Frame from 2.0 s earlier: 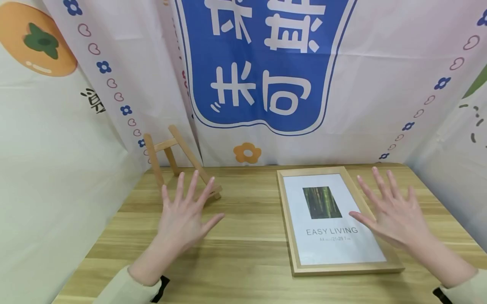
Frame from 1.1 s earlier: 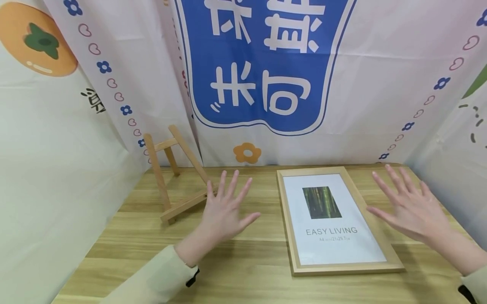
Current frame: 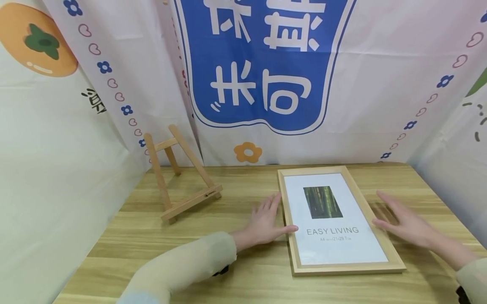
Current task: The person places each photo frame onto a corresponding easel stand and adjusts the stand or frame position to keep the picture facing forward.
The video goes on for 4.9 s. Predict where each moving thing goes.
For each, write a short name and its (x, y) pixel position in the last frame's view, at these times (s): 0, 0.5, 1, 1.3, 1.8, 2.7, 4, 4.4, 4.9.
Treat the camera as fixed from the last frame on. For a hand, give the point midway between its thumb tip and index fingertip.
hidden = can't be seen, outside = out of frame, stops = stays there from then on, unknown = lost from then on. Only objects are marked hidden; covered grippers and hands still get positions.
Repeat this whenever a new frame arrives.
wooden photo frame with forest print: (333, 216) (333, 217) (333, 217) (332, 215) (324, 207) (293, 193) (218, 163) (193, 155) (170, 146)
left hand: (282, 208) (283, 215) (282, 216) (281, 215) (274, 207) (242, 200) (174, 188) (150, 184) (130, 176)
right hand: (370, 204) (364, 213) (361, 216) (360, 214) (356, 207) (331, 193) (261, 161) (238, 151) (219, 142)

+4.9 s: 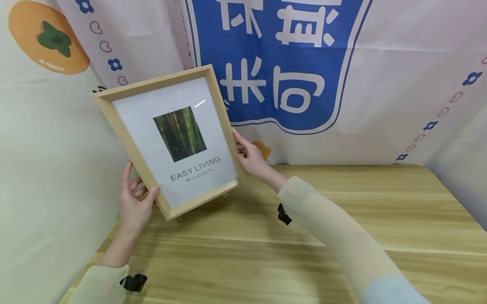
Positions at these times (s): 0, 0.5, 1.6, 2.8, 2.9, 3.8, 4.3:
wooden photo frame with forest print: (178, 144) (164, 141) (169, 147) (171, 147) (171, 147) (171, 148) (177, 147)
small wooden easel stand: (188, 172) (188, 172) (188, 172) (188, 172) (188, 172) (199, 203) (204, 205)
left hand: (139, 174) (126, 172) (130, 174) (140, 199) (142, 203) (153, 206) (158, 207)
right hand: (228, 141) (215, 138) (214, 142) (226, 164) (225, 167) (221, 173) (226, 174)

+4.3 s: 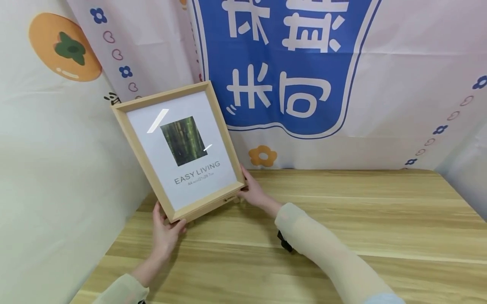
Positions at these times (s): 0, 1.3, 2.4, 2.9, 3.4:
wooden photo frame with forest print: (185, 151) (235, 150) (288, 145) (299, 144) (300, 144)
small wooden easel stand: (212, 208) (251, 210) (292, 211) (299, 211) (300, 212)
left hand: (166, 210) (207, 205) (246, 197) (254, 194) (255, 194)
right hand: (232, 178) (277, 185) (325, 194) (334, 196) (335, 197)

